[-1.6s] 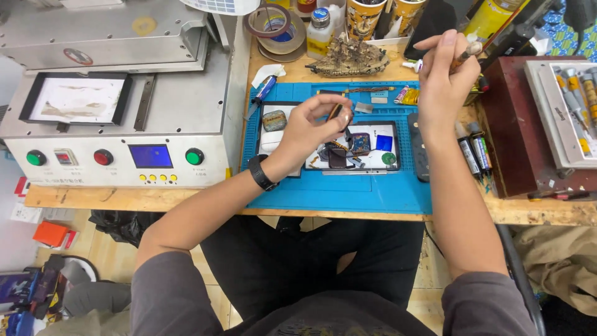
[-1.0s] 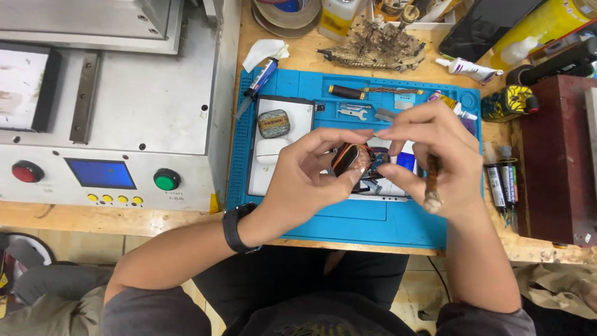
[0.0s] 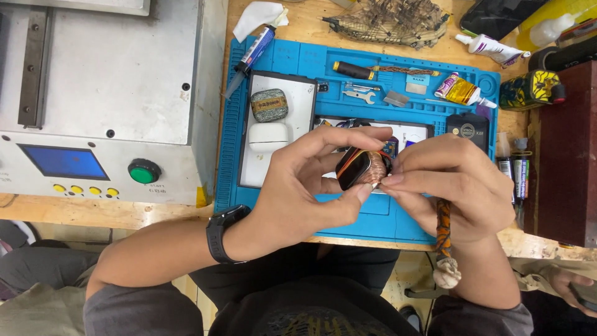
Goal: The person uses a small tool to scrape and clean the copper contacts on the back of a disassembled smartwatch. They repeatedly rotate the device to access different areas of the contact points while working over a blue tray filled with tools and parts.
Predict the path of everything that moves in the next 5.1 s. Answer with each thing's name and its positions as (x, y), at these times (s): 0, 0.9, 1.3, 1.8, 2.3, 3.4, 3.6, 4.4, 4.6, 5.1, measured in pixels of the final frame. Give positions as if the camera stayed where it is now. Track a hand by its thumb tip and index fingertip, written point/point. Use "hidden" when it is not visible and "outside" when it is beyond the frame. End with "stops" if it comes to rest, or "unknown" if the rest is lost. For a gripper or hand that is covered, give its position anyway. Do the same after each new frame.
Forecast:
black and copper smartwatch with red rubber band: (362, 168) (355, 162) (353, 159) (351, 158) (355, 156) (361, 157) (364, 158) (362, 160) stops
orange patterned scraping tool with skull end: (443, 224) (432, 212) (424, 208) (421, 206) (422, 206) (423, 221) (425, 222) (419, 226) (416, 227) (412, 225)
left hand: (370, 188)/(377, 148) (362, 180)/(364, 145) (361, 178)/(358, 143) (359, 175)/(352, 144) (359, 173)/(352, 142) (363, 180)/(373, 150) stops
right hand: (387, 188)/(395, 179) (379, 172)/(389, 169) (380, 175)/(380, 167) (374, 171)/(380, 167) (377, 171)/(381, 165) (381, 180)/(385, 177) (383, 180)/(387, 176) (380, 183)/(382, 178) (378, 186)/(379, 180) (375, 184)/(377, 180)

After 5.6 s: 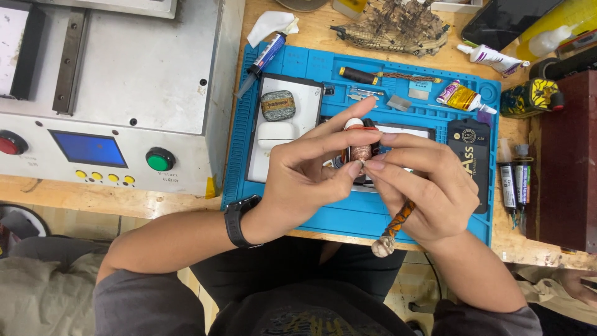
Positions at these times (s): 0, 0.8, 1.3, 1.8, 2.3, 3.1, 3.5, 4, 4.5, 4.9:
black and copper smartwatch with red rubber band: (360, 147) (357, 148) (356, 147) (362, 152) (371, 154) (375, 161) (378, 162) (374, 160) (370, 156) (369, 156)
orange patterned scraping tool with skull end: (406, 208) (403, 210) (402, 212) (412, 220) (415, 225) (419, 234) (420, 238) (418, 235) (410, 236) (406, 237)
left hand: (361, 165)/(375, 135) (359, 165)/(370, 141) (359, 167)/(368, 143) (365, 172)/(375, 148) (361, 170)/(371, 153) (364, 184)/(372, 170) (366, 185)/(373, 174) (366, 181)/(371, 172) (364, 181)/(365, 166) (362, 177)/(363, 162)
right hand: (376, 167)/(375, 164) (374, 167)/(373, 164) (373, 169)/(373, 164) (375, 185)/(385, 172) (376, 185)/(390, 173) (383, 195)/(394, 186) (384, 198)/(394, 188) (381, 196)/(390, 186) (382, 191)/(384, 186) (384, 183)/(380, 188)

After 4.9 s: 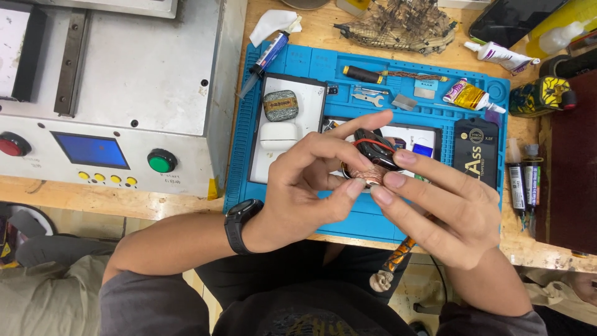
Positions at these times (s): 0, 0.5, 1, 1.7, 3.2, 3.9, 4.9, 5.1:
black and copper smartwatch with red rubber band: (371, 159) (372, 158) (373, 159) (369, 155) (366, 152) stops
orange patterned scraping tool with skull end: (409, 243) (409, 241) (411, 243) (410, 237) (408, 235) (409, 231) (395, 233) (400, 231)
left hand: (363, 181)/(365, 166) (363, 178)/(363, 165) (370, 183)/(366, 169) (367, 184)/(363, 169) (366, 183)/(358, 169) (364, 180)/(355, 166) (363, 177)/(352, 163) (361, 176)/(355, 158)
right hand: (387, 186)/(383, 192) (385, 190)/(391, 192) (387, 190)/(391, 194) (378, 187)/(391, 184) (378, 177)/(378, 180) (373, 184)/(379, 177) (378, 171)/(375, 177) (380, 168)/(385, 174)

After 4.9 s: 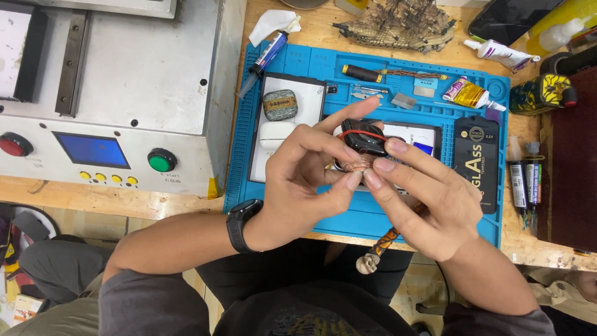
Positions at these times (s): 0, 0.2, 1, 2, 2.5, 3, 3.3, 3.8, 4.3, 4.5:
black and copper smartwatch with red rubber band: (360, 147) (363, 146) (362, 144) (384, 146) (366, 133) (353, 124) (386, 157) (390, 179) (385, 176) (385, 175)
orange patterned scraping tool with skull end: (395, 231) (399, 229) (398, 227) (554, 187) (530, 176) (560, 184) (567, 193) (453, 283) (434, 277) (432, 277)
left hand: (361, 175)/(350, 160) (359, 174)/(354, 156) (355, 164)/(352, 154) (373, 147)/(375, 140) unknown
right hand: (377, 169)/(374, 176) (380, 166)/(384, 172) (374, 164)/(379, 168) (514, 152)/(501, 166) (507, 160)/(490, 174) (544, 166)/(524, 170) (527, 159)/(532, 149) (407, 242)/(413, 223) (388, 231)/(397, 218) (389, 230)/(399, 217)

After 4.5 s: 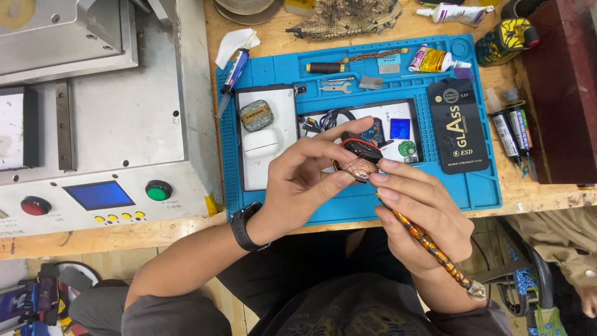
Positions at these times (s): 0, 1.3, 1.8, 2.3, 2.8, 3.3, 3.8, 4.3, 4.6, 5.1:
black and copper smartwatch with red rubber band: (360, 159) (359, 157) (359, 158) (361, 157) (365, 166) (367, 169) (362, 170) stops
orange patterned scraping tool with skull end: (426, 243) (428, 240) (456, 239) (409, 209) (423, 213) (427, 216) (419, 218) (412, 217) stops
left hand: (348, 177)/(350, 161) (346, 175)/(348, 158) (345, 173)/(345, 157) (343, 178)/(353, 163) (353, 191)/(352, 180) (355, 193)/(351, 176) (353, 194)/(346, 159) (352, 189)/(348, 164) stops
right hand: (378, 209)/(384, 194) (380, 206)/(385, 191) (438, 219)/(423, 185) (369, 184)/(381, 165) (379, 187)/(386, 175) (379, 192)/(388, 182) (376, 189)/(379, 183) (374, 185)/(374, 182) (376, 182)/(371, 180) (376, 183)/(368, 183)

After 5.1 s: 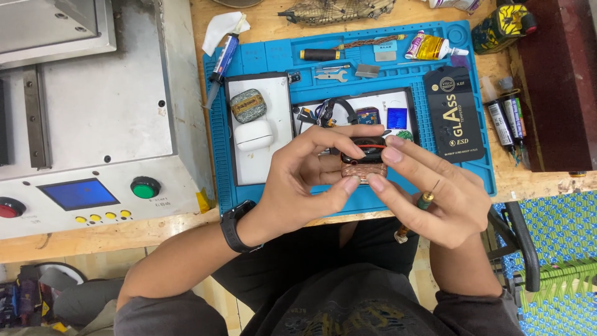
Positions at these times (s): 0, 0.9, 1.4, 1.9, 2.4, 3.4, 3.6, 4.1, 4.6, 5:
black and copper smartwatch with red rubber band: (364, 160) (359, 151) (372, 144) (369, 151) (370, 149) (361, 155) stops
orange patterned scraping tool with skull end: (420, 207) (409, 197) (515, 229) (525, 145) (506, 138) (423, 228) (422, 222) (417, 218) stops
left hand: (359, 180)/(358, 156) (356, 169)/(355, 148) (364, 157)/(365, 140) (370, 163)/(367, 142) (367, 162)/(367, 140) (360, 164)/(363, 146) stops
right hand: (379, 176)/(373, 176) (374, 161)/(366, 165) (503, 212)/(516, 141) (486, 111)/(486, 108) (469, 112)/(469, 107) (396, 201)/(391, 190) (396, 200)/(388, 188) (388, 197)/(384, 185) (386, 191)/(382, 183) (384, 192)/(378, 182)

